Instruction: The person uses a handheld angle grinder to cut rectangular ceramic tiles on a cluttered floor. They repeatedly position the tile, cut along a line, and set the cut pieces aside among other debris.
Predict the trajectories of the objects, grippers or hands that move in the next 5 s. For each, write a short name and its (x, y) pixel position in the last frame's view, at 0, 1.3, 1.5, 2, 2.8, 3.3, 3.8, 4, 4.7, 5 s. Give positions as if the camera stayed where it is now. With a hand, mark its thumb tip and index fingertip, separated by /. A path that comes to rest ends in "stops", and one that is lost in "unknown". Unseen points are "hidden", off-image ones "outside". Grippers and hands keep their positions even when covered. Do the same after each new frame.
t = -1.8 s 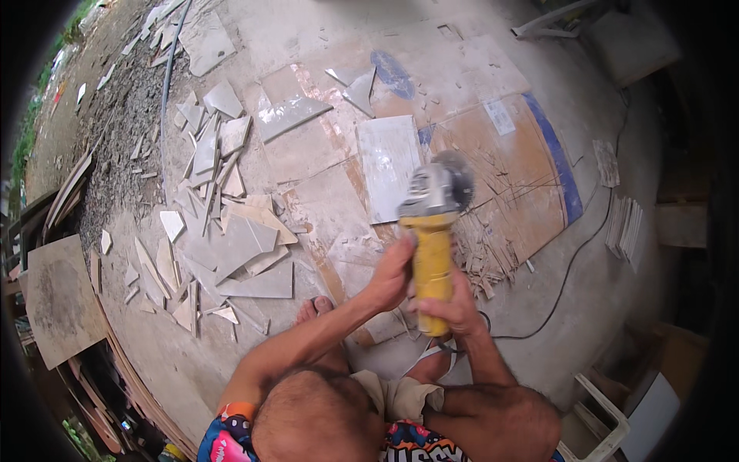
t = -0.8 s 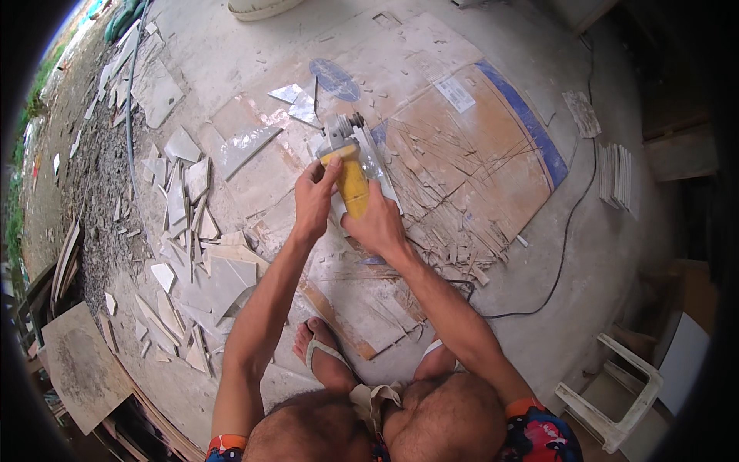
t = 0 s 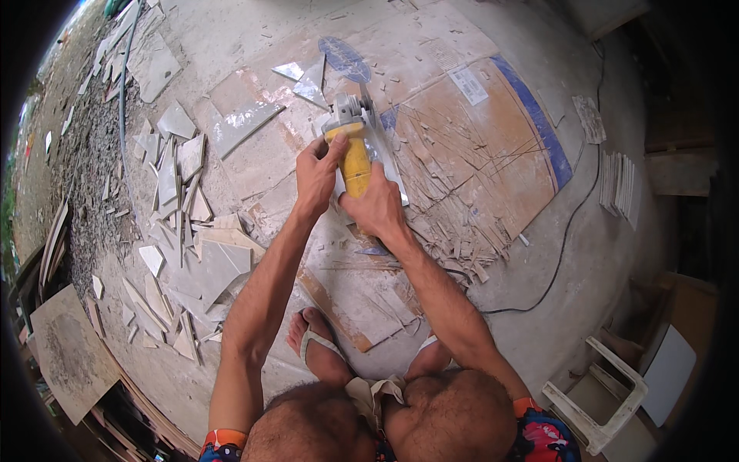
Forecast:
yellow angle grinder: (352, 154) (354, 155) (354, 156) (355, 157) (358, 165) (360, 168) (363, 175) (363, 178) (367, 189) (369, 193)
left hand: (341, 134)/(345, 139) (342, 136)/(342, 142) (343, 136)/(342, 141) (344, 138)/(330, 134) (349, 147)/(331, 142) (352, 151)/(334, 146) (353, 159)/(335, 153) (354, 163)/(338, 157) (359, 174)/(339, 164) (359, 178)/(339, 167)
right hand: (346, 195)/(369, 174) (348, 197)/(371, 177) (348, 198)/(371, 177) (348, 200)/(372, 180) (353, 207)/(375, 187) (354, 213)/(377, 192) (357, 220)/(380, 200) (358, 223)/(381, 203) (360, 232)/(384, 212) (362, 236)/(384, 217)

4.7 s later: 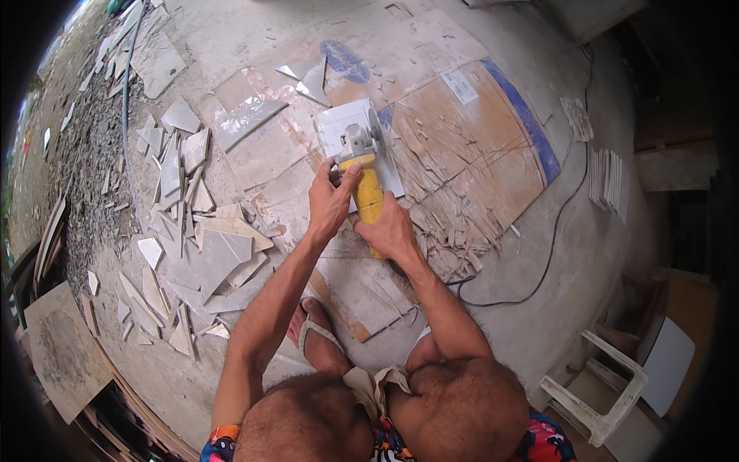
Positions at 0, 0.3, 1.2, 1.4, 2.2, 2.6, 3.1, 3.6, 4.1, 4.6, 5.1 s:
yellow angle grinder: (365, 181) (366, 186) (370, 195) (370, 198) (373, 209) (374, 214) (377, 218) (375, 216) (378, 221) (376, 214) (377, 220)
left hand: (357, 166)/(338, 159) (357, 170)/(338, 162) (361, 182)/(342, 173) (362, 185)/(344, 175) (366, 196)/(347, 185) (368, 202)/(348, 190) (370, 208)/(350, 195) (368, 205)/(348, 192) (370, 211)/(350, 197) (366, 202)/(347, 191) (369, 208)/(349, 196)
right hand: (358, 223)/(381, 205) (360, 226)/(381, 209) (364, 238)/(384, 219) (366, 240)/(385, 223) (369, 251)/(389, 233) (370, 256)/(390, 238) (372, 260)/(392, 242) (372, 258)/(390, 240) (373, 263)/(391, 245) (371, 257)/(389, 237) (372, 262)/(391, 243)

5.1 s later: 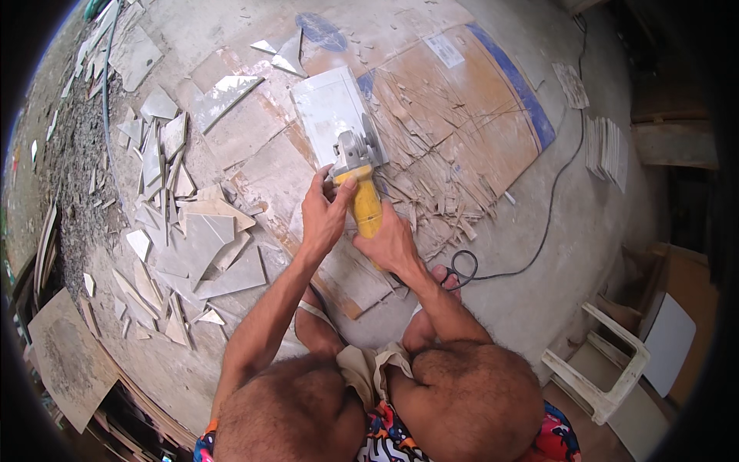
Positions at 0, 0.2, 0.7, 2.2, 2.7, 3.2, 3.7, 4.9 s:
yellow angle grinder: (363, 191) (363, 191) (365, 197) (349, 153) (329, 109) (333, 115) (327, 103) (336, 120)
left hand: (352, 178)/(332, 167) (353, 180)/(333, 169) (356, 186)/(334, 173) (336, 138)/(321, 135) (321, 85)/(304, 94) (322, 93)/(307, 100) (318, 81)/(302, 91) (326, 98)/(311, 107)
right hand: (359, 234)/(379, 214) (360, 235)/(379, 216) (361, 241)/(380, 222) (346, 199)/(367, 179) (325, 146)/(348, 129) (327, 156)/(351, 136) (322, 142)/(345, 126) (328, 162)/(351, 144)

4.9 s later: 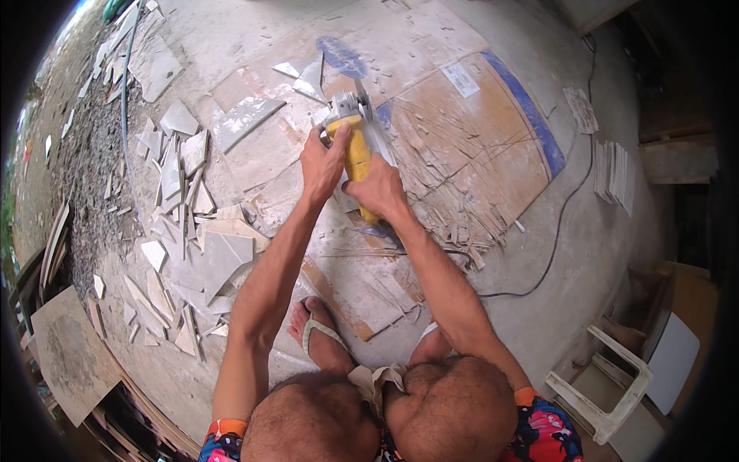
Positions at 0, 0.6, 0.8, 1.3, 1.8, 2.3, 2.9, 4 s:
yellow angle grinder: (354, 148) (357, 154) (352, 144) (356, 150) (357, 153) (359, 158) (360, 162) (364, 172)
left hand: (346, 126)/(330, 133) (349, 132)/(331, 137) (346, 123)/(328, 129) (348, 129)/(327, 131) (350, 133)/(328, 135) (351, 138)/(329, 140) (352, 142)/(329, 142) (356, 153)/(333, 153)
right hand: (346, 189)/(369, 171) (350, 195)/(372, 176) (347, 186)/(368, 167) (350, 191)/(370, 172) (351, 195)/(371, 177) (353, 201)/(373, 183) (355, 204)/(374, 185) (357, 216)/(377, 196)

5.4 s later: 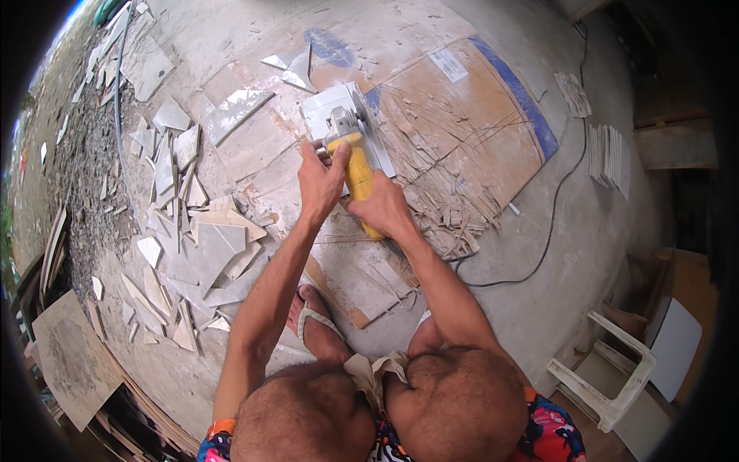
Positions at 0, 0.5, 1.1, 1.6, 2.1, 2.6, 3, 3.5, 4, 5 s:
yellow angle grinder: (354, 161) (356, 161) (359, 170) (360, 174) (362, 179) (364, 185) (368, 197) (368, 193) (374, 210) (373, 204)
left hand: (347, 145)/(325, 144) (347, 146)/(326, 145) (351, 154)/(329, 151) (355, 158)/(332, 155) (356, 163)/(334, 159) (359, 171)/(336, 166) (361, 182)/(337, 176) (361, 181)/(338, 175) (365, 201)/(341, 188) (366, 196)/(342, 186)
right hand: (353, 205)/(370, 186) (352, 207)/(371, 188) (355, 215)/(374, 197) (356, 219)/(376, 202) (359, 224)/(379, 205) (362, 232)/(382, 213) (366, 242)/(386, 222) (364, 240)/(385, 220) (371, 253)/(390, 233) (369, 249)/(389, 231)

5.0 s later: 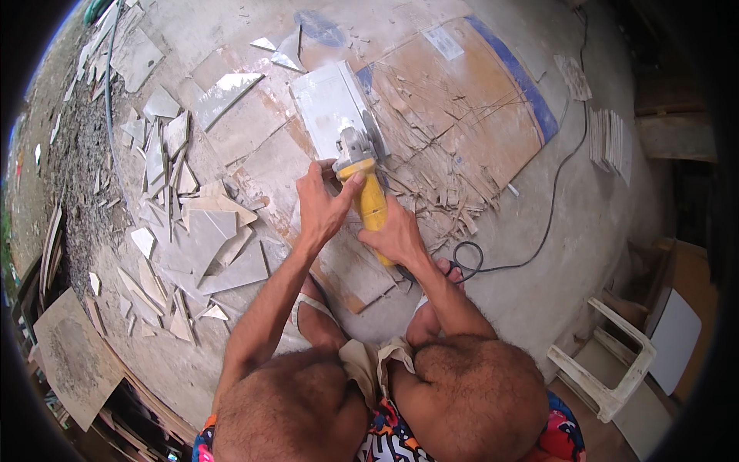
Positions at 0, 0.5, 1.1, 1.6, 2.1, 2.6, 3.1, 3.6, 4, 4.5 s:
yellow angle grinder: (366, 185) (363, 184) (365, 187) (365, 191) (367, 194) (440, 138) (488, 121) stops
rectangular white ceramic tile: (331, 111) (331, 111) (331, 111) (331, 111) (331, 111) (331, 111) (331, 111) (331, 111) (333, 115) (330, 131)
narrow white tile strip: hidden hidden hidden hidden hidden (360, 106) (350, 75) (236, 87) (159, 111) (159, 111)
left hand: (359, 177)/(334, 167) (357, 175)/(331, 165) (357, 179)/(331, 168) (358, 183)/(332, 170) (357, 187)/(333, 172) (373, 163)/(367, 133) (385, 133)/(387, 116) (223, 53)/(219, 33) (351, 118)/(306, 95) (348, 149)/(321, 99)
right hand: (363, 232)/(383, 212) (362, 229)/(380, 210) (363, 232)/(381, 211) (363, 236)/(381, 213) (364, 239)/(384, 217) (423, 179)/(441, 168) (466, 147)/(484, 144) stops

